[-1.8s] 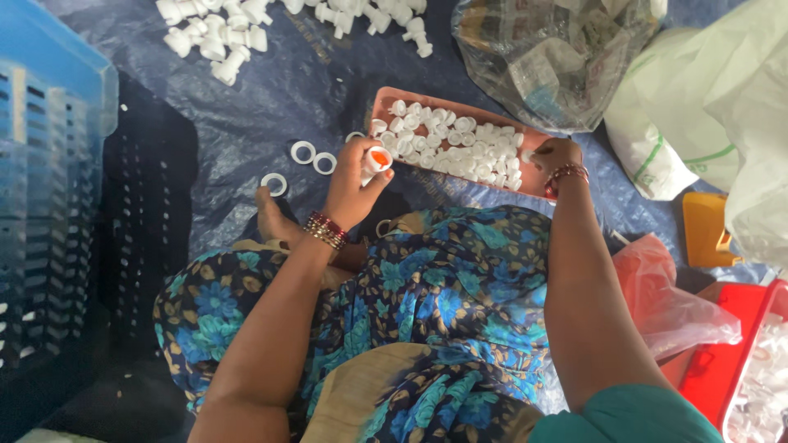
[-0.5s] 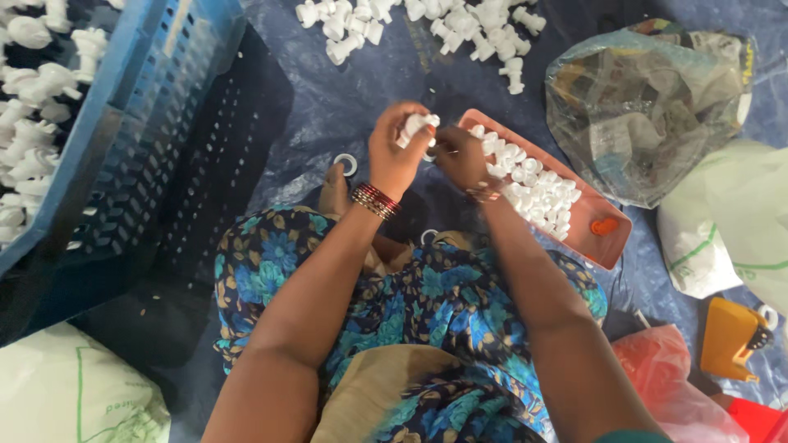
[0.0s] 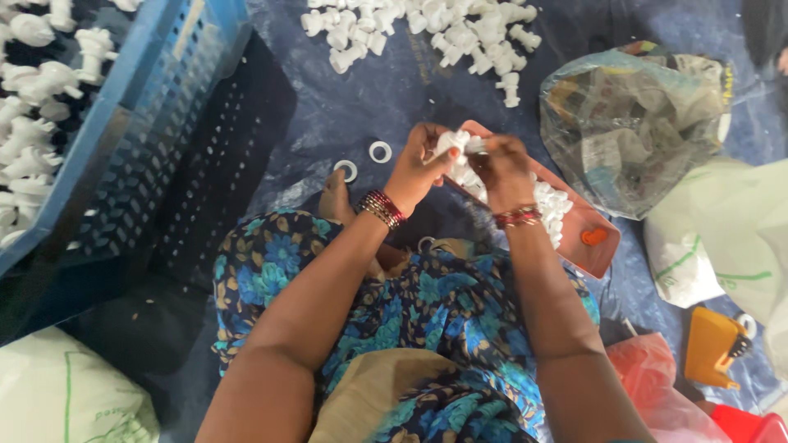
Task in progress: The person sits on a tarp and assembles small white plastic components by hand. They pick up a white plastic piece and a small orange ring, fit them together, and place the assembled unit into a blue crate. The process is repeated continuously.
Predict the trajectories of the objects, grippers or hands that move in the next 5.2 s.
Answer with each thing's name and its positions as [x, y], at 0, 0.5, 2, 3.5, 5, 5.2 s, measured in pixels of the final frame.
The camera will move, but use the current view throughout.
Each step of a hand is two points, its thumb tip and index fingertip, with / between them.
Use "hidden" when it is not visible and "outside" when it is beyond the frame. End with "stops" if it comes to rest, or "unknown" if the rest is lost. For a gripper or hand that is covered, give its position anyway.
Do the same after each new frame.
white plastic tap body: [448, 146] [471, 188] [478, 204] outside hidden hidden
white plastic tap body: hidden hidden hidden [347, 48] [462, 183] [469, 183]
small orange washer: hidden hidden hidden hidden [570, 194] [497, 185]
white plastic ring nut: [473, 145] [484, 185] [482, 200] hidden hidden hidden
small white plastic cap: [462, 138] [493, 188] hidden hidden hidden hidden
left hand: [456, 149]/[448, 134] [477, 197]/[470, 176] [472, 205]/[470, 198] [400, 141]/[385, 130] [474, 199]/[466, 168] [478, 200]/[470, 171]
right hand: [493, 148]/[492, 145] [485, 204]/[489, 172] [486, 198]/[493, 168] [343, 39]/[328, 21] [575, 204]/[572, 195] [506, 192]/[506, 181]

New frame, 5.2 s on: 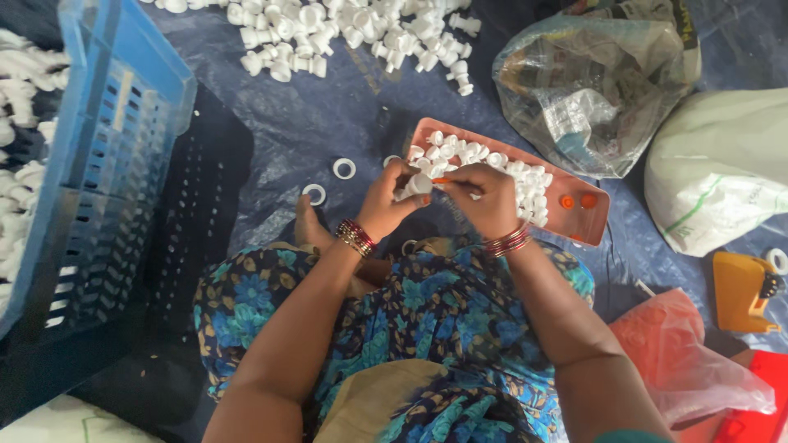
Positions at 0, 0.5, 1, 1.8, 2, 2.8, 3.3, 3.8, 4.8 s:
white plastic tap body: [416, 186] [407, 186] [406, 184] [406, 184] [405, 187] [401, 172] [385, 162] [349, 162] [414, 195]
small orange washer: [441, 181] [415, 181] [410, 179] [408, 183] [409, 186] hidden hidden hidden hidden
white plastic ring nut: [393, 162] [393, 162] [393, 162] [393, 162] [393, 162] hidden hidden hidden [425, 191]
small white plastic cap: hidden hidden hidden [454, 163] [423, 181] [409, 171] [392, 155] [371, 140] [437, 188]
left hand: [429, 200]/[414, 174] [420, 197]/[410, 172] [424, 193]/[404, 168] [414, 196]/[409, 169] [414, 197]/[408, 172] [401, 187]/[405, 161] [392, 169]/[384, 147] [374, 146]/[360, 136] [420, 202]/[414, 185]
right hand: [452, 186]/[448, 176] [425, 191]/[421, 187] [498, 147]/[494, 140] [461, 157]/[459, 160] [437, 172]/[435, 176] [417, 158]/[419, 171] [423, 124]/[411, 144] [387, 157]/[384, 141] [432, 201]/[426, 168]

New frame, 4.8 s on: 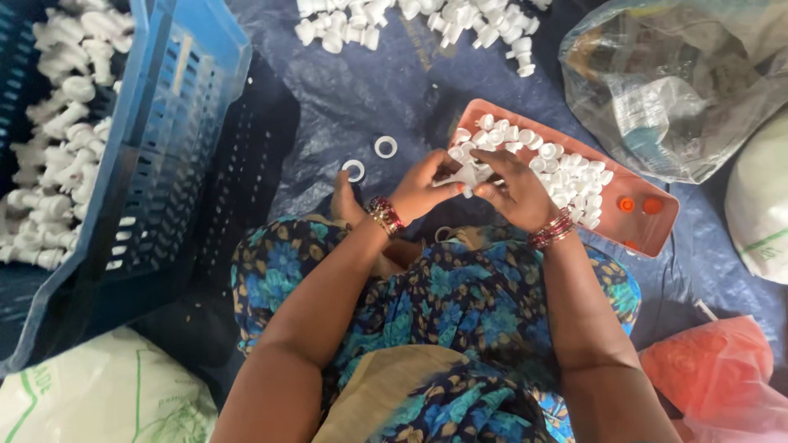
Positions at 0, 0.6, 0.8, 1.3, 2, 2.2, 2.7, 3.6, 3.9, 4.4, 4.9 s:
white plastic tap body: [458, 177] [458, 181] [459, 178] [452, 194] [452, 171] [442, 166] outside hidden hidden hidden hidden
white plastic tap body: hidden hidden hidden hidden hidden hidden hidden [447, 153] [452, 165] [467, 166] [462, 171]
small orange washer: [625, 204] [625, 204] [625, 204] [625, 204] [625, 204] [625, 204] [625, 204] [625, 204] [625, 204] [480, 163] [467, 164]
left hand: [462, 185]/[459, 167] [464, 189]/[463, 166] [461, 183]/[459, 168] [459, 184]/[459, 185] [462, 187]/[451, 171] [461, 169]/[448, 144] [404, 131]/[379, 129] [458, 155]/[452, 143] [467, 177]/[452, 148] [476, 186]/[480, 155] [474, 188]/[479, 155]
right hand: [474, 186]/[473, 151] [473, 190]/[478, 141] [472, 187]/[479, 134] [467, 164]/[463, 151] [472, 160]/[466, 160] [455, 123]/[445, 121] [350, 41]/[349, 19] [651, 204]/[657, 206] [622, 200]/[638, 197] [496, 169]/[498, 160] [477, 174]/[475, 173]

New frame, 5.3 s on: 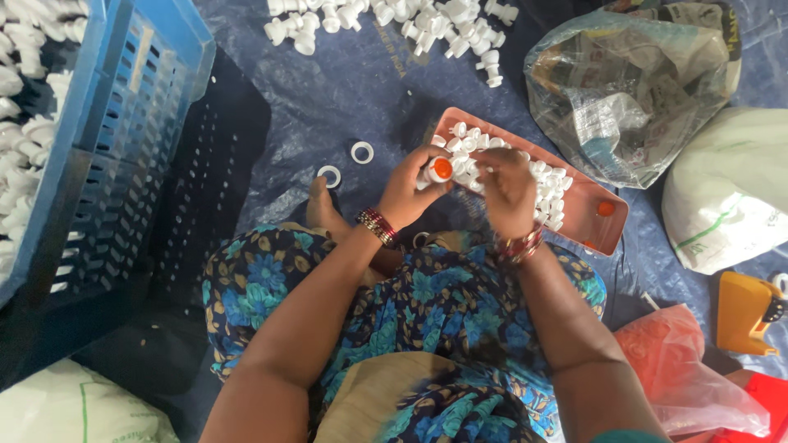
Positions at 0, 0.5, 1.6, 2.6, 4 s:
white plastic tap body: [435, 172] [407, 151] [428, 170] [397, 132] [434, 179]
small orange washer: [442, 167] [406, 144] hidden hidden hidden
white plastic ring nut: [362, 151] [362, 151] [362, 151] hidden [450, 177]
small white plastic cap: hidden [459, 128] [442, 167] [407, 122] [456, 177]
left hand: [451, 185]/[445, 158] [426, 156]/[411, 132] [435, 183]/[433, 150] [406, 138]/[399, 117] [443, 186]/[434, 165]
right hand: [481, 169]/[478, 155] [455, 130]/[460, 124] [446, 173]/[446, 160] [395, 159]/[389, 135] [458, 194]/[444, 167]

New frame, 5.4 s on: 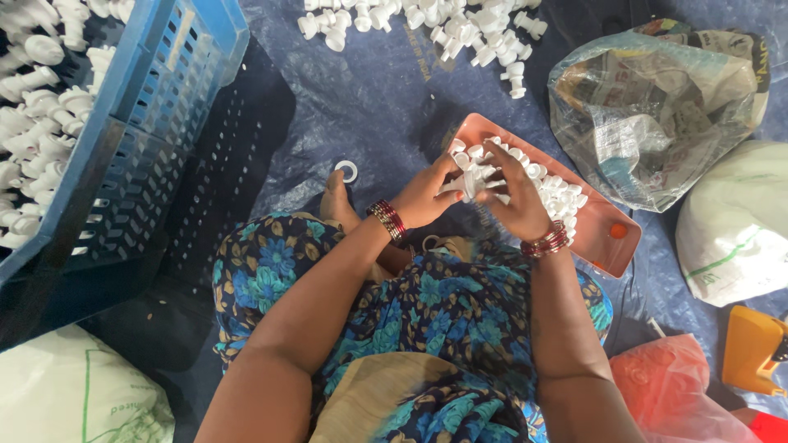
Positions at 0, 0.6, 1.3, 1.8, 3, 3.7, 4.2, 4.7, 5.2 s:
white plastic tap body: [461, 185] [458, 208] [458, 185] [430, 86] hidden hidden hidden hidden hidden
small orange washer: [618, 230] [618, 230] [618, 230] [618, 230] hidden [624, 240] [565, 185] [474, 184] [471, 182]
white plastic ring nut: [470, 183] [473, 214] hidden hidden hidden hidden hidden hidden hidden
left hand: [462, 192]/[458, 168] [465, 199]/[465, 191] [461, 201]/[462, 175] [427, 125]/[399, 114] [473, 203]/[465, 176] [479, 190]/[467, 169] [487, 208]/[473, 174] [477, 196]/[474, 164] [479, 199]/[471, 164]
right hand: [478, 190]/[485, 142] [471, 187]/[477, 155] [476, 174]/[470, 174] [460, 60]/[476, 72] [609, 193]/[616, 194] [610, 241]/[622, 237] [570, 195]/[573, 184] [481, 187]/[481, 181] [476, 187]/[478, 178]

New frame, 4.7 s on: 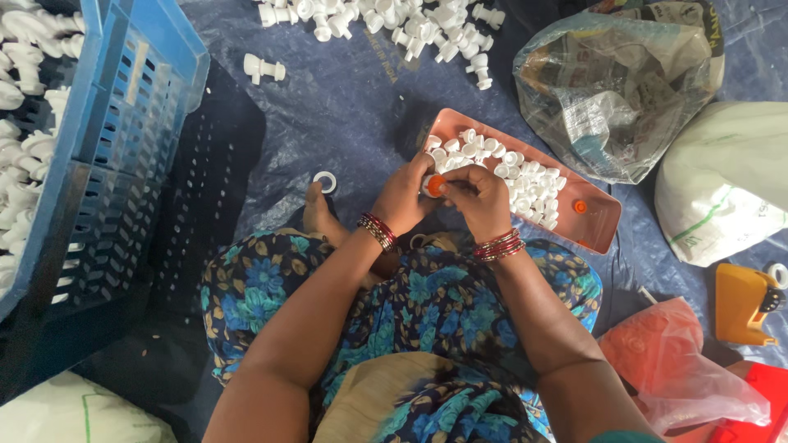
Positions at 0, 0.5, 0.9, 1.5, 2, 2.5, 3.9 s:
small orange washer: [436, 186] [432, 184] [428, 173] [427, 171] hidden hidden hidden
white plastic ring nut: [324, 182] [324, 182] [324, 182] [324, 182] [324, 182] [324, 182] [450, 172]
small white plastic cap: hidden hidden hidden [468, 153] [443, 182] [433, 172] [453, 173]
left hand: [443, 196]/[435, 165] [445, 199]/[432, 165] [445, 184]/[427, 162] [445, 185]/[425, 162] [441, 200]/[431, 174] [437, 181]/[427, 159] [439, 186]/[431, 163]
right hand: [445, 187]/[444, 180] [439, 187]/[440, 179] [496, 147]/[497, 139] [462, 160]/[468, 151] [448, 180]/[446, 167] [444, 180]/[440, 164] [447, 188]/[442, 158]

